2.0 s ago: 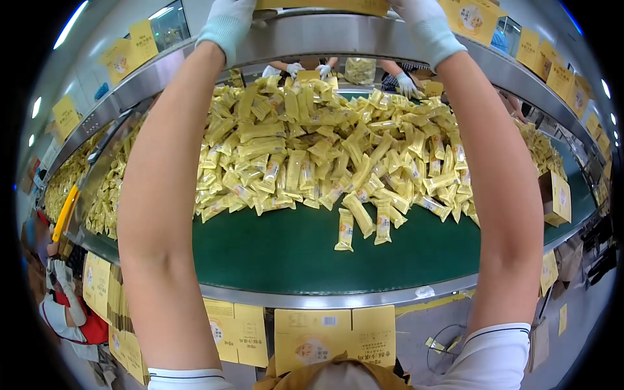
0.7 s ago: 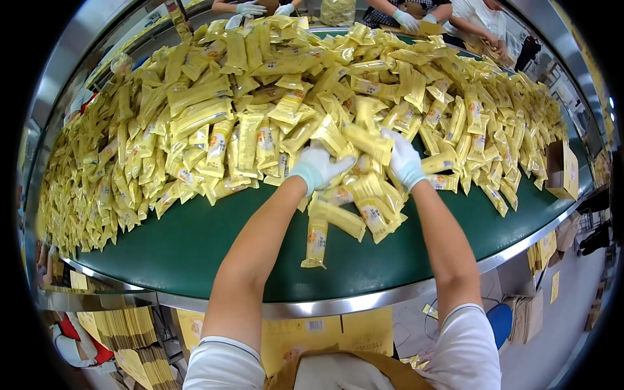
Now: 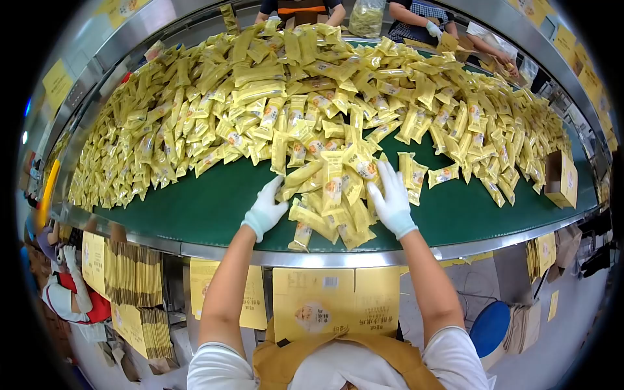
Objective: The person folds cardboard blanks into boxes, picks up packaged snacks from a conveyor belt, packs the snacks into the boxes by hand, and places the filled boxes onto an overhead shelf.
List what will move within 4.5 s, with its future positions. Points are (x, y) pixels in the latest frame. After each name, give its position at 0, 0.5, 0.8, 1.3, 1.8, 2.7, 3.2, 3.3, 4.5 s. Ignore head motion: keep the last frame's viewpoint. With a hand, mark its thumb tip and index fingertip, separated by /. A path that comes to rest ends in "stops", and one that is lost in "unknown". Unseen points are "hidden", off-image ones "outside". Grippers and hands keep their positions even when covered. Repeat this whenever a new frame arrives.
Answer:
yellow cardboard snack box: (336, 304) (336, 304) (336, 309) (389, 326) (345, 341) (342, 319) (366, 317) (362, 318) (337, 307)
left hand: (287, 203)/(281, 176) (288, 286)/(265, 270) (283, 295)/(270, 277) outside/(342, 384) (320, 374)/(305, 366) (345, 365)/(366, 323) (314, 328)/(339, 298) (312, 318)/(339, 302) (327, 251)/(319, 218)
right hand: (369, 187)/(381, 164) (394, 277)/(408, 269) (403, 289)/(403, 275) (455, 298)/(454, 273) (398, 344)/(405, 337) (373, 327)/(402, 278) (418, 309)/(428, 279) (417, 315)/(434, 283) (371, 220)/(390, 190)

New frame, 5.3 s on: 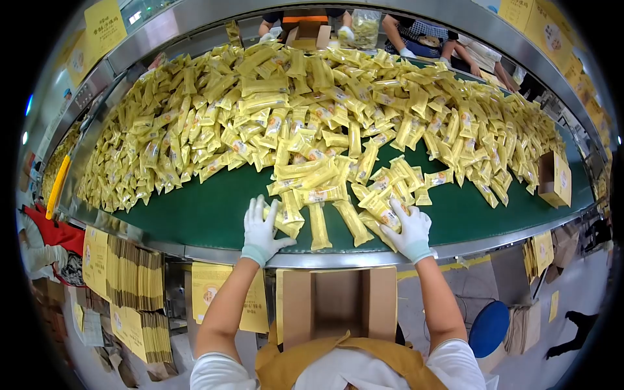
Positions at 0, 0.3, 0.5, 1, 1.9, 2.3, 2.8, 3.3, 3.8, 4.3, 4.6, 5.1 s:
bunch of yellow snack packets: hidden (266, 217) (251, 224) (230, 210) (288, 205) (278, 208) (280, 221) (330, 207) (316, 205) (277, 222) (278, 221) (272, 220)
bunch of yellow snack packets: hidden hidden (425, 229) (393, 219) (379, 225) (381, 228) (384, 242) (358, 201) (363, 221) (374, 228) (388, 232) (408, 237)
left hand: (291, 241)/(274, 201) (255, 237)/(262, 210) (237, 240)/(231, 206) (226, 228)/(215, 201) (302, 215)/(281, 198) (263, 221)/(269, 199) (283, 245)/(264, 204) (324, 233)/(327, 192) (311, 234)/(312, 192) (284, 245)/(271, 208) (285, 246)/(270, 205) (283, 239)/(253, 196)
right hand: (383, 229)/(393, 199) (404, 244)/(421, 214) (425, 244)/(435, 222) (393, 232)/(402, 215) (375, 237)/(386, 222) (394, 232)/(394, 220) (390, 261)/(400, 233) (349, 216)/(359, 200) (363, 244)/(377, 220) (371, 247)/(385, 220) (385, 249)/(403, 217) (398, 256)/(428, 213)

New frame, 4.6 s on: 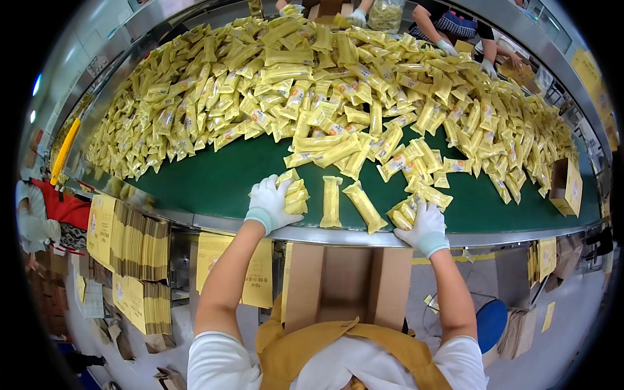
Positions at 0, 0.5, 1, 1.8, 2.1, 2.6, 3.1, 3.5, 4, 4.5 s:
bunch of yellow snack packets: (293, 193) (288, 191) (281, 245) (269, 276) (300, 276) (355, 288) (361, 276) (363, 264) (361, 262) (349, 265)
bunch of yellow snack packets: (404, 214) (421, 217) (360, 290) (366, 289) (357, 298) (337, 304) hidden hidden hidden (345, 298)
left hand: (299, 219)/(287, 176) (297, 211)/(270, 166) (244, 271)/(290, 203) (253, 246)/(283, 229) (298, 324)/(317, 265) (350, 314)/(352, 249) (357, 281)/(363, 251) (367, 262)/(370, 244) (366, 272)/(373, 257) (379, 200)/(380, 153)
right hand: (399, 231)/(420, 200) (413, 239)/(446, 198) (369, 332)/(356, 260) (366, 331)/(356, 261) (362, 320)/(349, 273) (326, 326)/(313, 293) (323, 325)/(308, 298) (323, 324)/(307, 302) (338, 329)/(319, 313) (443, 175)/(451, 161)

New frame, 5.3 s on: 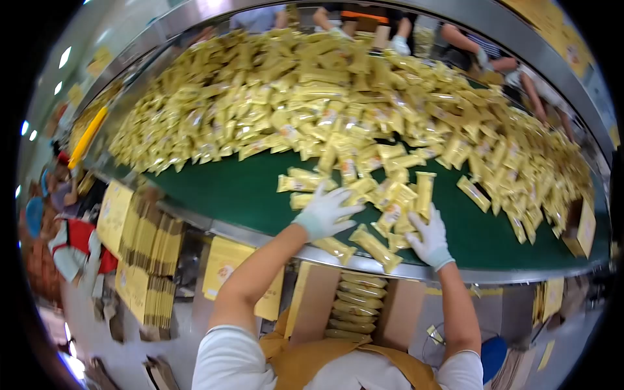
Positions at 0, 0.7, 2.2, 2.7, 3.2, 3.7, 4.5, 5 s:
bunch of yellow snack packets: hidden (345, 229) (306, 222) (345, 232) (334, 244) (323, 205) (330, 221) (319, 216)
bunch of yellow snack packets: hidden (414, 235) (379, 245) (419, 254) (401, 247) (390, 202) (393, 246) (420, 245)
left hand: (351, 226)/(361, 206) (338, 245)/(340, 223) (298, 229)/(303, 214) (339, 252)/(345, 218) (326, 262)/(327, 219) (316, 227)/(311, 191) (328, 243)/(319, 203) (324, 238)/(303, 190)
right hand: (409, 237)/(413, 215) (412, 251)/(418, 235) (396, 250)/(391, 240) (411, 268)/(425, 243) (401, 271)/(416, 236) (404, 224)/(394, 191) (391, 271)/(401, 235) (414, 266)/(433, 225)

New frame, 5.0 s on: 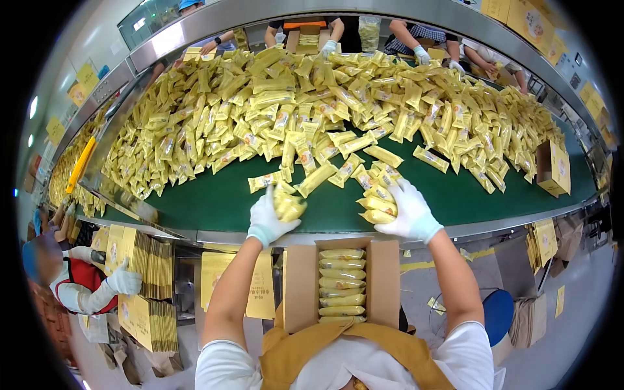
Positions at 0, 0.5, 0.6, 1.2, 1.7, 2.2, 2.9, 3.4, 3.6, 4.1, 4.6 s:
bunch of yellow snack packets: (289, 204) (336, 267) (348, 278) (349, 265) (340, 266) stops
bunch of yellow snack packets: (379, 205) (332, 315) (329, 316) (330, 314) (340, 303) stops
bunch of yellow snack packets: hidden hidden hidden hidden hidden (286, 182) (311, 196) (308, 190) (300, 197) (307, 208) (306, 206)
bunch of yellow snack packets: hidden hidden hidden hidden (380, 178) (372, 192) (384, 200) (378, 186) (377, 197) (378, 205) (351, 265)
left hand: (297, 222)/(270, 184) (334, 306)/(342, 241) (346, 308)/(350, 243) (343, 278)/(356, 249) (302, 191)/(303, 179) (327, 203)/(320, 185) (308, 212)/(301, 189) (301, 202)/(293, 193) (298, 208)/(289, 198) (304, 221)/(296, 194) (302, 221)/(293, 193)
right hand: (380, 225)/(387, 185) (345, 314)/(334, 300) (325, 308)/(314, 295) (345, 311)/(339, 300) (392, 189)/(395, 169) (361, 208)/(365, 185) (386, 215)/(390, 202) (390, 196)/(392, 185) (383, 207)/(388, 191) (379, 220)/(383, 187) (363, 291)/(351, 245)

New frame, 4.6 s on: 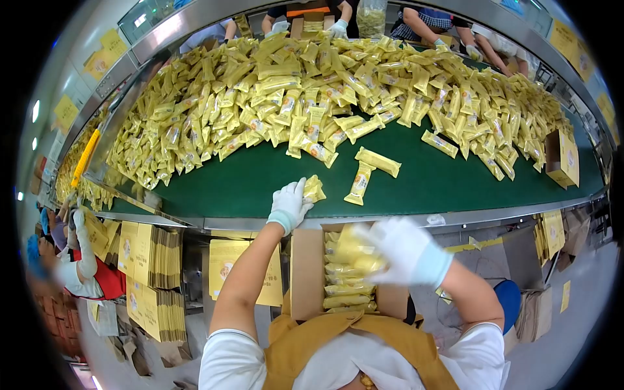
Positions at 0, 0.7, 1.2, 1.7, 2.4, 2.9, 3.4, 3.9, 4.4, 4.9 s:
yellow cardboard snack box: (349, 270) (349, 270) (351, 269) (356, 289) (344, 80) outside hidden hidden hidden hidden
yellow cardboard snack box: hidden hidden hidden hidden (348, 268) (348, 268) (348, 268) (349, 271) (382, 279) (389, 283)
bunch of yellow snack packets: (313, 190) (359, 250) (349, 251) (366, 259) hidden hidden hidden hidden hidden hidden
bunch of yellow snack packets: (359, 250) (344, 284) (359, 289) (359, 289) hidden hidden hidden hidden hidden hidden
left hand: (310, 206)/(300, 177) (353, 279)/(359, 247) (371, 310)/(366, 260) (291, 274)/(282, 253) (302, 153)/(287, 118) outside (322, 184)/(332, 176) (309, 248)/(290, 241) (295, 306)/(338, 304) (324, 332)/(331, 328)
right hand: (370, 276)/(359, 229) (351, 305)/(354, 298) (363, 236)/(378, 218) (394, 247)/(395, 239) (479, 109)/(454, 97) outside (394, 153)/(388, 130) (388, 241)/(405, 238) (451, 237)/(455, 220) (431, 261)/(439, 247)

